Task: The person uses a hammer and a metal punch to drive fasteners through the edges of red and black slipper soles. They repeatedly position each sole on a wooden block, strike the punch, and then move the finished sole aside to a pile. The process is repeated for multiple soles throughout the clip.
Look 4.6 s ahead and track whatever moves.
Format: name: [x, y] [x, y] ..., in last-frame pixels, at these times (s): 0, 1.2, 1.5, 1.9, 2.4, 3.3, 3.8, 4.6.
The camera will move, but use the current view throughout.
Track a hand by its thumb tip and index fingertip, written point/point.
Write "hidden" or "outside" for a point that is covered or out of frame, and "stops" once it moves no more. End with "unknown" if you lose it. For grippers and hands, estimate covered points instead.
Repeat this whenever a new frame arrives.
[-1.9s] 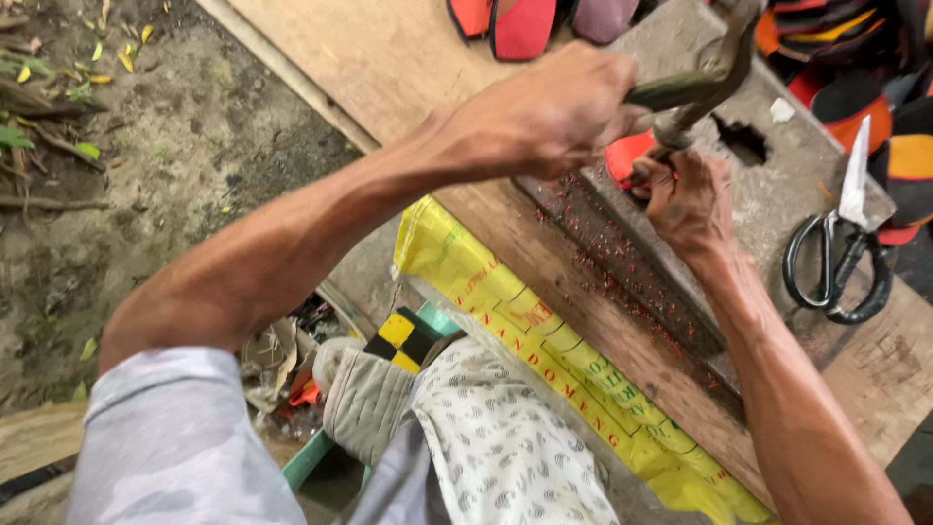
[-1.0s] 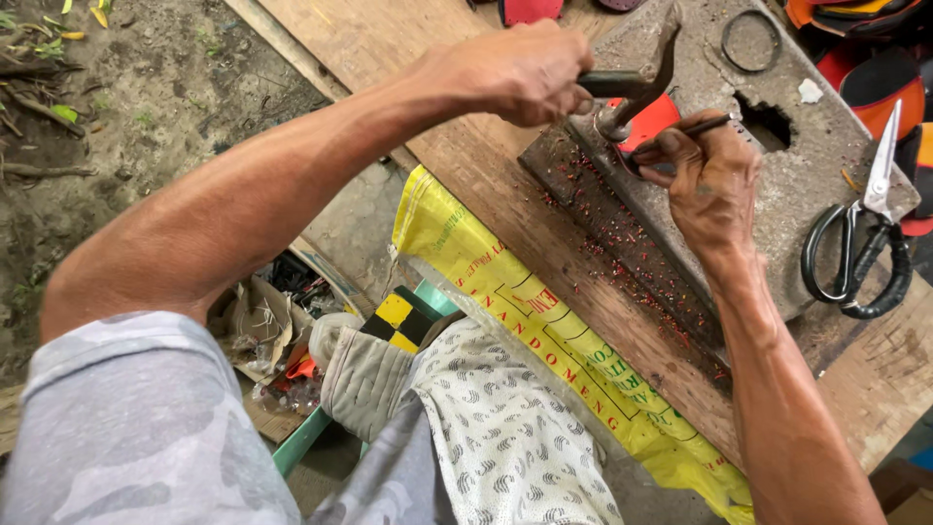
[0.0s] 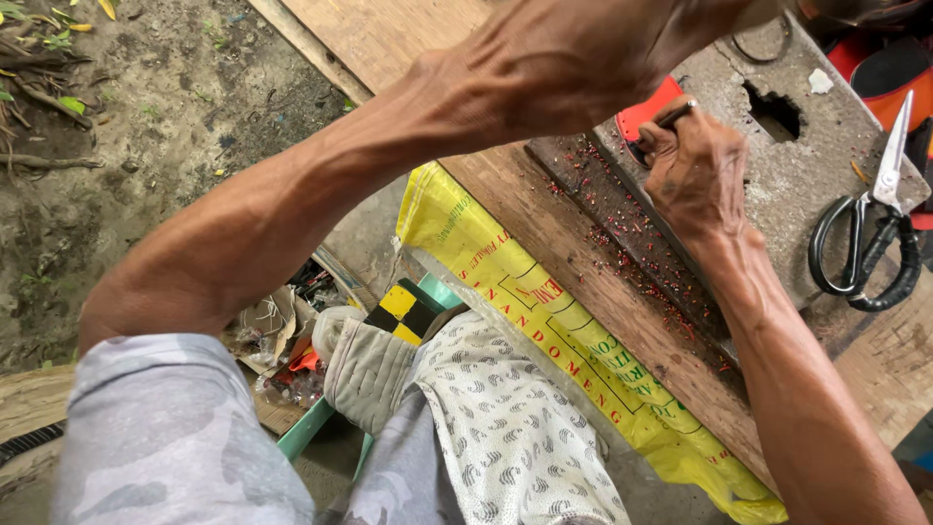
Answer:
metal claw hammer: hidden hidden [713, 71] [692, 52] [678, 50] [662, 48] [677, 64] hidden
thin metal punch: [668, 118] [677, 127] [665, 148] [692, 136] [684, 137] [756, 143] [732, 131] [675, 116]
red and black leather sole: [646, 117] [646, 117] [646, 117] [646, 117] [646, 117] [669, 124] [669, 125] [654, 117]
left hand: [663, 70]/[646, 52] [703, 67]/[685, 48] [671, 94]/[624, 89] [665, 82]/[611, 83] [718, 102]/[695, 98] [629, 119]/[622, 82] [640, 115]/[624, 84] [719, 42]/[687, 25]
right hand: [651, 117]/[661, 138] [662, 120]/[662, 135] [666, 130]/[664, 127] [674, 131]/[681, 137] [667, 134]/[669, 143] [737, 128]/[730, 149] [724, 113]/[716, 127] [656, 109]/[657, 122]

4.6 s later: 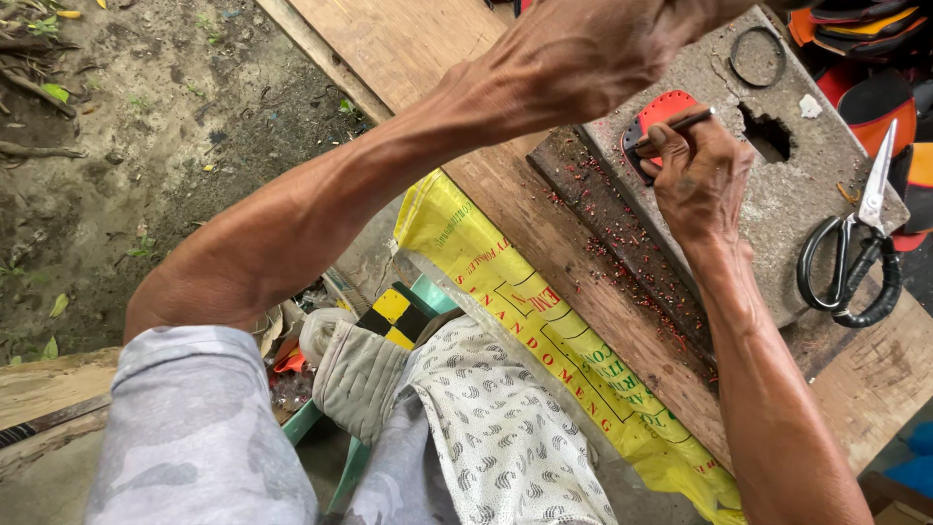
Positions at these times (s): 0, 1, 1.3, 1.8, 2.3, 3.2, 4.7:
metal claw hammer: hidden [730, 59] [701, 59] [705, 67] [708, 74] hidden [659, 63]
thin metal punch: [676, 128] [676, 125] [682, 136] [677, 139] [680, 140] hidden [790, 176]
red and black leather sole: [660, 122] [660, 122] [660, 122] [660, 122] [660, 122] hidden [688, 180]
left hand: [727, 59]/[696, 41] [670, 100]/[643, 77] [667, 88]/[621, 85] [693, 95]/[664, 72] [643, 107]/[606, 108] [685, 114]/[664, 104] [658, 149]/[656, 97]
right hand: [658, 120]/[658, 134] [658, 124]/[659, 122] [663, 128]/[671, 133] [657, 134]/[654, 147] [667, 131]/[665, 145] [666, 138]/[657, 154] [781, 169]/[782, 171]

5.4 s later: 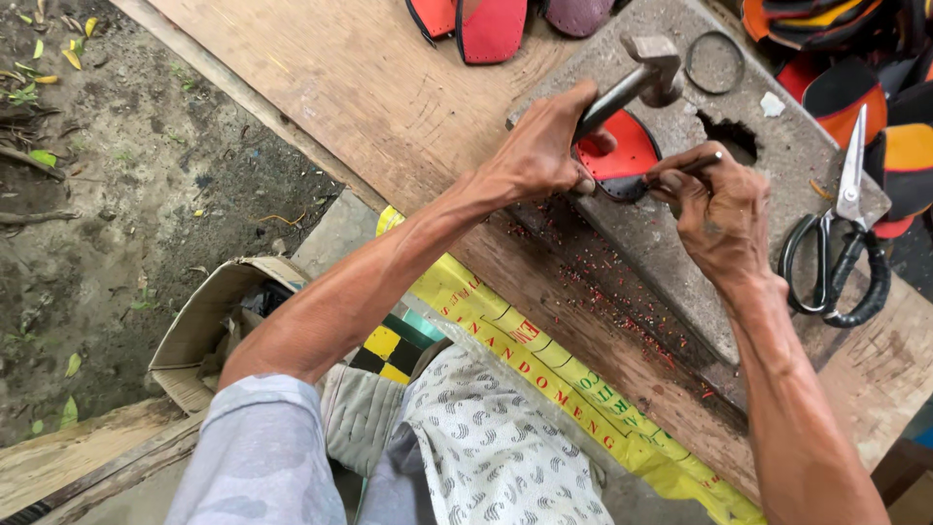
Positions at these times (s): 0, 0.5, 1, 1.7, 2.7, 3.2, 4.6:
metal claw hammer: [615, 99] [619, 97] [625, 94] [624, 79] [660, 95] [640, 118] [599, 97]
thin metal punch: [682, 168] [730, 149] [652, 169] [637, 168] [627, 168] [620, 175] [699, 179]
left hand: [588, 174]/[585, 120] [591, 174]/[595, 118] [593, 168]/[597, 116] [634, 118]/[599, 103] [631, 117]/[593, 125] [592, 139]/[576, 142] [593, 156]/[579, 110]
right hand: [671, 165]/[663, 172] [726, 129]/[716, 145] [641, 160]/[638, 170] [623, 160]/[625, 176] [609, 163]/[617, 177] [612, 168]/[618, 176] [698, 164]/[688, 171]

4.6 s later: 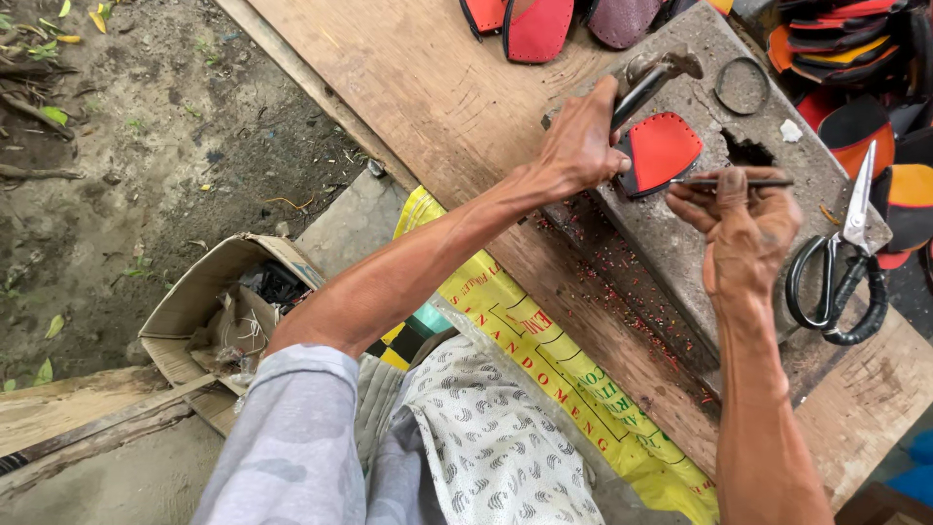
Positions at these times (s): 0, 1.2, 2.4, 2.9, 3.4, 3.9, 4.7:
metal claw hammer: [637, 95] [749, 63] [641, 122] [616, 126] [619, 128] [719, 83] hidden
thin metal punch: [733, 182] [669, 152] [666, 163] [675, 160] [674, 164] [660, 163] [662, 153]
left hand: [624, 154]/[614, 107] [734, 111]/[699, 85] [615, 141]/[586, 138] [572, 142]/[566, 140] [582, 145]/[573, 138] [705, 121]/[678, 92] [686, 70]/[674, 58]
right hand: [735, 166]/[722, 174] [653, 153]/[651, 170] [650, 161]/[644, 155] [668, 157]/[659, 163] [664, 163]/[651, 165] [645, 160]/[645, 175] [647, 154]/[651, 167]

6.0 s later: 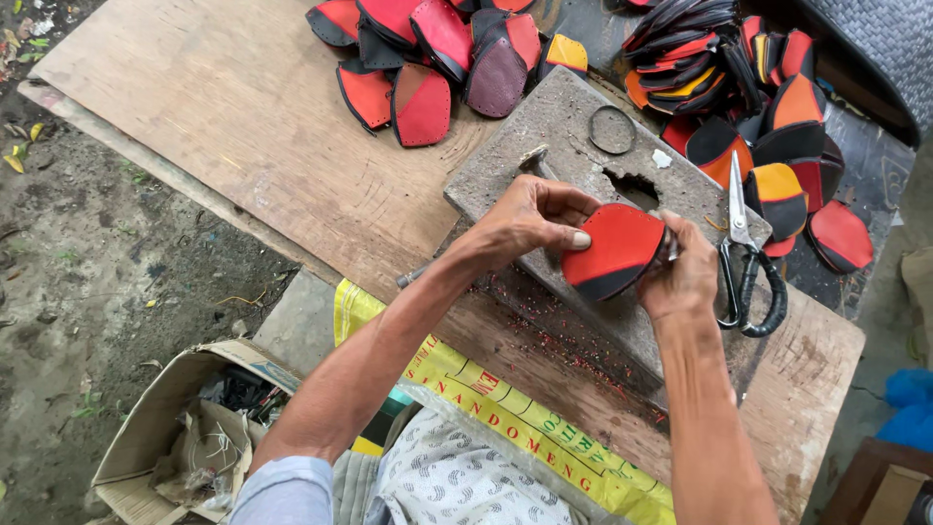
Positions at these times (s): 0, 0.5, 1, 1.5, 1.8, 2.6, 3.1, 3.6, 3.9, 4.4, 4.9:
metal claw hammer: [503, 204] [503, 204] [503, 204] [503, 204] [503, 204] [469, 168] [466, 145] stops
thin metal punch: [671, 245] [670, 224] [675, 232] [633, 226] [626, 218] [667, 110] [809, 142] [685, 210] [635, 213] [654, 208] [636, 207]
red and black leather sole: [614, 249] [611, 231] [616, 231] [583, 255] outside outside outside outside hidden hidden hidden
orange and black leather sole: hidden hidden hidden hidden hidden hidden [710, 118] [590, 190] [588, 208] [573, 199] [569, 208]
left hand: [584, 241]/[598, 209] [559, 153]/[584, 190] [561, 145]/[590, 189] [583, 214]/[594, 205] [482, 88]/[446, 50] [478, 180]/[489, 145] [505, 162]/[508, 117] [579, 187]/[566, 148] [572, 187]/[575, 182] [579, 214]/[567, 175] [573, 223]/[564, 184]
right hand: [674, 212]/[671, 216] [640, 221]/[646, 224] [639, 221]/[649, 225] [627, 233]/[625, 231] [629, 225]/[626, 226] [671, 112]/[668, 97] [762, 126]/[767, 133] [660, 208]/[649, 200] [605, 230]/[603, 210] [649, 204]/[614, 222] [611, 211]/[606, 215]

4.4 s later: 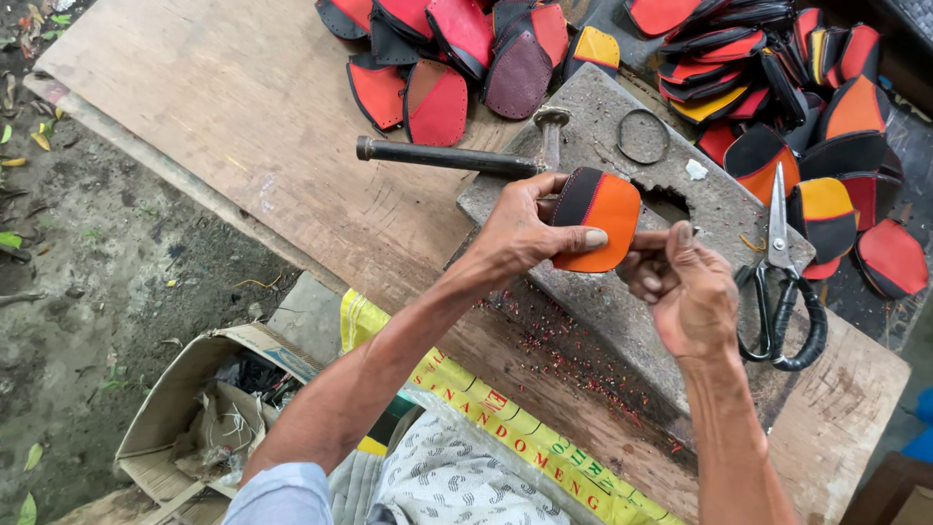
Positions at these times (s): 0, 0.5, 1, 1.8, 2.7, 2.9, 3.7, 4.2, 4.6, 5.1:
metal claw hammer: [469, 160] [469, 160] [457, 156] [365, 167] stops
thin metal punch: [690, 235] [668, 232] [678, 240] [657, 255] [674, 246] [677, 240] [631, 220] [628, 214] [750, 192] [778, 157]
orange and black leather sole: [595, 220] [590, 228] [610, 233] [593, 251] [620, 251] [612, 238] [569, 227] stops
left hand: [599, 240]/[590, 189] [591, 250]/[586, 199] [521, 188]/[531, 154] [539, 205]/[543, 161] [553, 255]/[568, 246] [581, 253]/[579, 206] [541, 193]/[542, 171] [543, 247]/[562, 218] [536, 243]/[560, 212] [534, 242]/[560, 211]
right hand: [683, 231]/[641, 245] [638, 235]/[633, 236] [650, 242]/[649, 245] [631, 258]/[633, 257] [649, 230]/[641, 235] [646, 228]/[640, 231] [593, 229]/[610, 213] [593, 226]/[611, 213] [793, 155]/[758, 170] [753, 150]/[772, 154]

